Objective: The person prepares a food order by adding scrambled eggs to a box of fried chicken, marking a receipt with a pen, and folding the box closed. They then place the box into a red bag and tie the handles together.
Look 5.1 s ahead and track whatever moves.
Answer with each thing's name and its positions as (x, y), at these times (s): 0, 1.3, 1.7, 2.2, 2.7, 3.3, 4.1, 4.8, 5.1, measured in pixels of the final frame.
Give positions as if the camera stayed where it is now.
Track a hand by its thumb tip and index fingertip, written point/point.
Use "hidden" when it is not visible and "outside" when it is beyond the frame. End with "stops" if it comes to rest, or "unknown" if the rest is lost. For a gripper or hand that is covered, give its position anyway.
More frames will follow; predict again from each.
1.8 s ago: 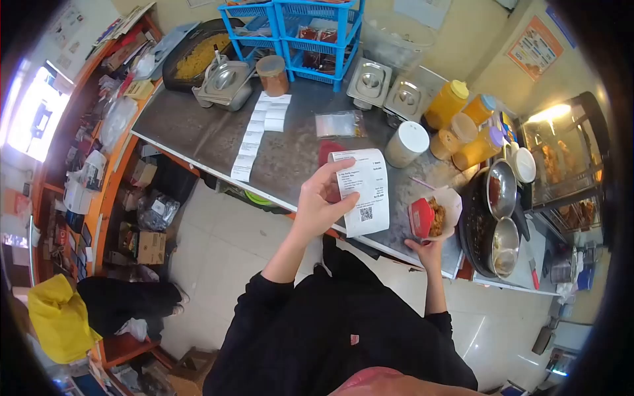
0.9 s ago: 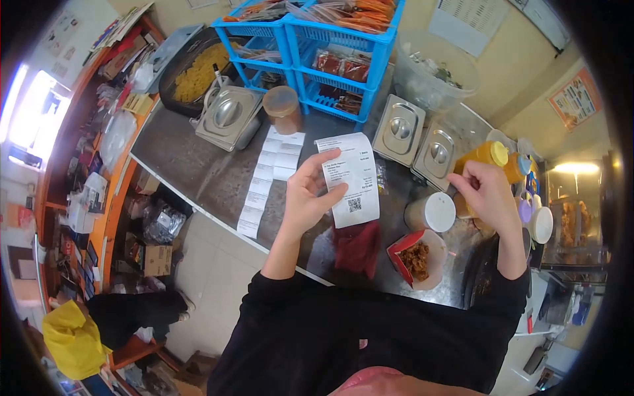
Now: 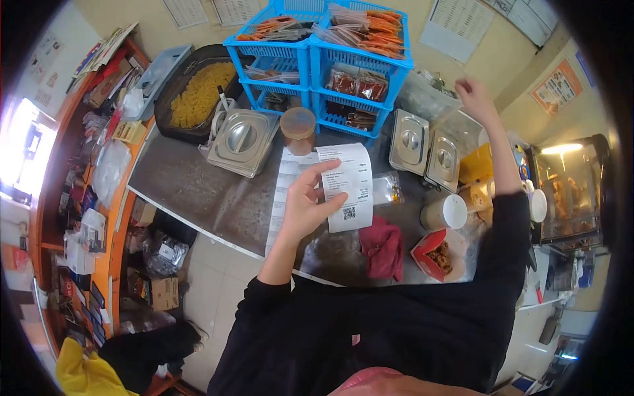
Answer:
white printed receipt with QR code: (347, 187) (351, 187) (371, 204) (397, 215) (420, 225) (416, 225) (299, 210) (177, 189) (153, 163)
red paper box of fried chicken: (439, 255) (439, 255) (439, 255) (439, 255) (439, 255) (437, 256) (344, 237) (328, 219) (328, 219)
small clear packet of green garnish: hidden (463, 186) (385, 252) (405, 292) (461, 292) hidden hidden (286, 248) (281, 200)
left hand: (344, 197)/(338, 164) (347, 196)/(344, 164) (365, 212)/(366, 177) (389, 220)/(392, 186) (413, 232)/(420, 201) (410, 233)/(417, 202) (295, 221)/(291, 185) (168, 181)/(171, 170) (147, 160)/(152, 146)
right hand: (457, 85)/(458, 83) (461, 165)/(454, 158) (392, 273)/(396, 245) (423, 298)/(426, 291) (473, 292)/(479, 291) (424, 273)/(445, 255) (321, 251)/(349, 221) (264, 238)/(264, 231) (250, 186)/(254, 177)

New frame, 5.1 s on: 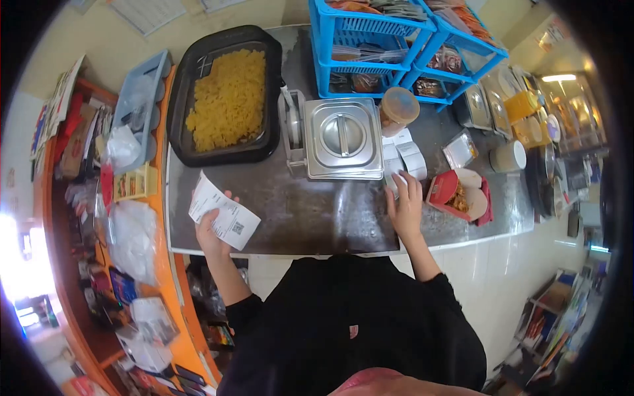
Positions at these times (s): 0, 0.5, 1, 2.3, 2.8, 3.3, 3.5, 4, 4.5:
white printed receipt with QR code: (224, 212) (248, 187) (290, 197) (303, 173) (303, 173) (312, 169) (406, 214) (417, 204) (413, 204)
small clear packet of green garnish: (393, 188) (398, 202) stops
steel pan lid: (343, 137) (356, 180) (341, 230) (344, 210) stops
black plastic scoop: hidden hidden (356, 141) (326, 155) (339, 148) (408, 144) (477, 170) (467, 189) (466, 197)
portion of scrambled eggs: hidden hidden hidden hidden (334, 153) (401, 143) (471, 169) (460, 190) (453, 197)
left hand: (216, 212)/(204, 189) (239, 182)/(234, 150) (292, 202)/(283, 164) (306, 174)/(289, 151) (305, 175)/(286, 151) (320, 186)/(296, 146) (385, 225)/(403, 200) (435, 226)/(458, 210) (434, 227)/(457, 211)
right hand: (389, 189)/(395, 178) (355, 180)/(364, 160) (356, 216)/(344, 217) (340, 167)/(339, 166) (352, 147)/(353, 156) (426, 145)/(421, 154) (492, 180)/(485, 189) (473, 214)/(476, 203) (474, 223)/(480, 208)

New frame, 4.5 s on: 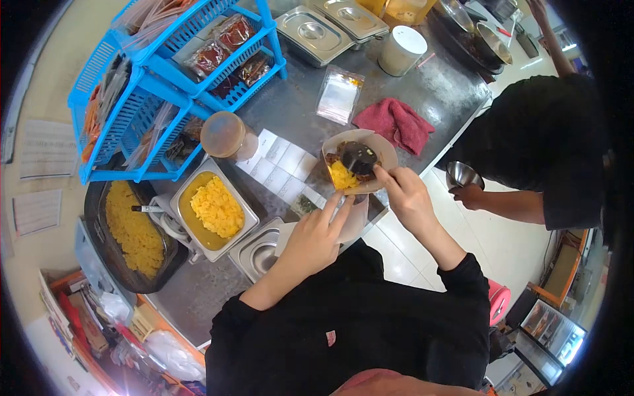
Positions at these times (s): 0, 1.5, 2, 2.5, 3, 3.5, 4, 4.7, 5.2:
white printed receipt with QR code: (287, 238) (275, 257) (340, 233) (336, 220) (302, 219) (292, 222) (286, 224) (283, 228) (276, 228)
small clear packet of green garnish: (306, 204) (340, 226) (373, 224) (373, 203) (359, 152) (357, 153) (373, 149) (351, 175) (349, 169)
black plastic scoop: (361, 160) (207, 209) stops
left hand: (332, 235)/(349, 199) (285, 276)/(295, 236) (336, 259)/(349, 238) (336, 246)/(349, 226) (310, 242)/(322, 203) (301, 243)/(311, 201) (297, 243)/(307, 200) (291, 245)/(298, 201) (284, 245)/(291, 200)
right hand: (388, 187)/(381, 167) (358, 226)/(355, 214) (373, 221)/(375, 215) (381, 204)/(379, 198) (377, 147)/(378, 143) (375, 149)/(376, 145) (394, 150)/(391, 138) (368, 168)/(364, 161) (355, 156)/(353, 149)

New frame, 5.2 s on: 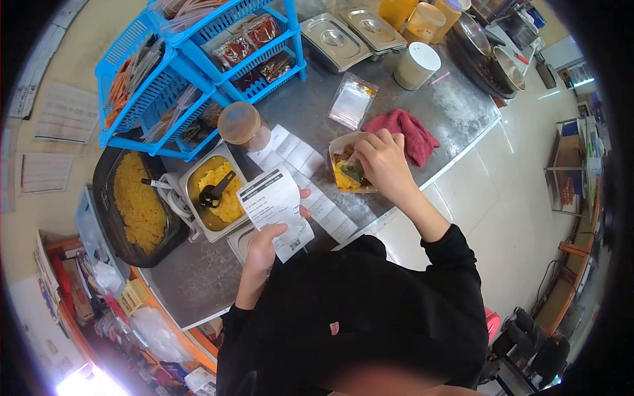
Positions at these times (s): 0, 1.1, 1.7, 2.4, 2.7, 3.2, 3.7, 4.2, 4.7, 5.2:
white printed receipt with QR code: (276, 212) (304, 239) (318, 239) (316, 236) (314, 236) (310, 236) (313, 231) (314, 216) (312, 227) (314, 217)
white marker pen with black cap: (157, 184) (157, 184) (157, 184) (157, 184) (157, 184) (157, 184) (157, 184) (157, 184) (156, 188) (196, 199)
left hand: (282, 228)/(294, 189) (302, 235)/(279, 210) (315, 236)/(310, 217) (312, 234)/(306, 216) (308, 234)/(302, 216) (303, 233)/(295, 215) (310, 234)/(298, 211) (309, 235)/(294, 219) (315, 245)/(298, 226) (318, 244)/(293, 221)
right hand: (359, 158)/(358, 150) (329, 230)/(329, 220) (372, 160)/(369, 153) (361, 172)/(359, 159) (369, 173)/(371, 169) (361, 152)/(365, 148) (353, 246)/(360, 239) (335, 238)/(350, 238) (155, 206)/(148, 176) (163, 221)/(177, 206)

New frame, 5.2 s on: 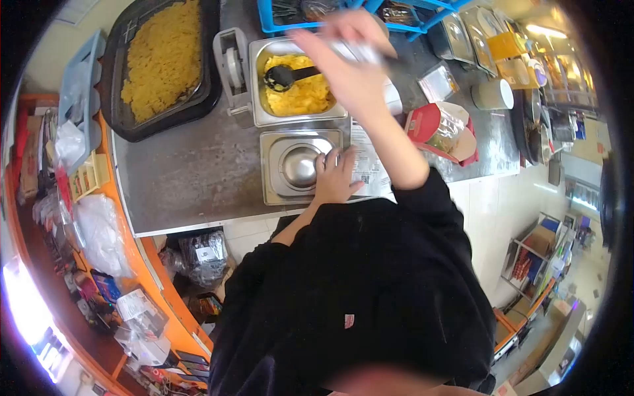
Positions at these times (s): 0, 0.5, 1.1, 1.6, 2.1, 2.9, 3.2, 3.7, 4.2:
white printed receipt with QR code: (366, 158) (367, 148) (368, 148) (363, 172) (371, 171) (383, 168) stops
white marker pen with black cap: (355, 51) (383, 182) (390, 186) (411, 120) (218, 32) (231, 31) stops
left hand: (361, 185)/(352, 150) (360, 183)/(355, 145) (361, 183)/(359, 143) (363, 186)/(355, 152) (345, 173)/(345, 162) (442, 132)/(441, 96) (439, 127)/(447, 102) (443, 124)/(454, 121) (446, 129)/(455, 123)
right hand: (293, 41)/(327, 40) (367, 167)/(373, 165) (375, 165)/(381, 167) (374, 110)/(387, 113) (209, 46)/(231, 21) (441, 159)/(461, 143) (442, 151)/(454, 138) (452, 143)/(450, 140) (450, 137)/(448, 135)

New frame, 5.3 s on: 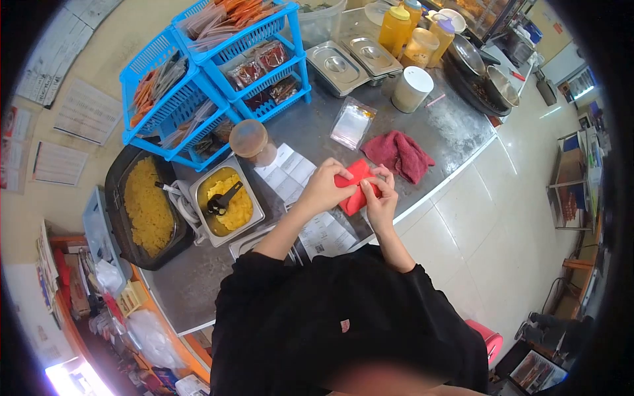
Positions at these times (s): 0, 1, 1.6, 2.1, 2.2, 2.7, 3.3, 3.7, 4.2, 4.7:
left hand: (353, 188)/(349, 179) (349, 186)/(346, 184) (355, 194)/(353, 188) (354, 194)/(350, 181) (353, 195)/(349, 182) (348, 198)/(346, 181) stops
right hand: (362, 184)/(363, 182) (364, 185)/(364, 188) (366, 181)/(368, 180) (365, 185)/(371, 161) (364, 188)/(368, 159) (363, 188)/(368, 174) (369, 178)/(368, 172) (367, 184)/(372, 161) (365, 176)/(376, 167) (364, 206)/(368, 173)

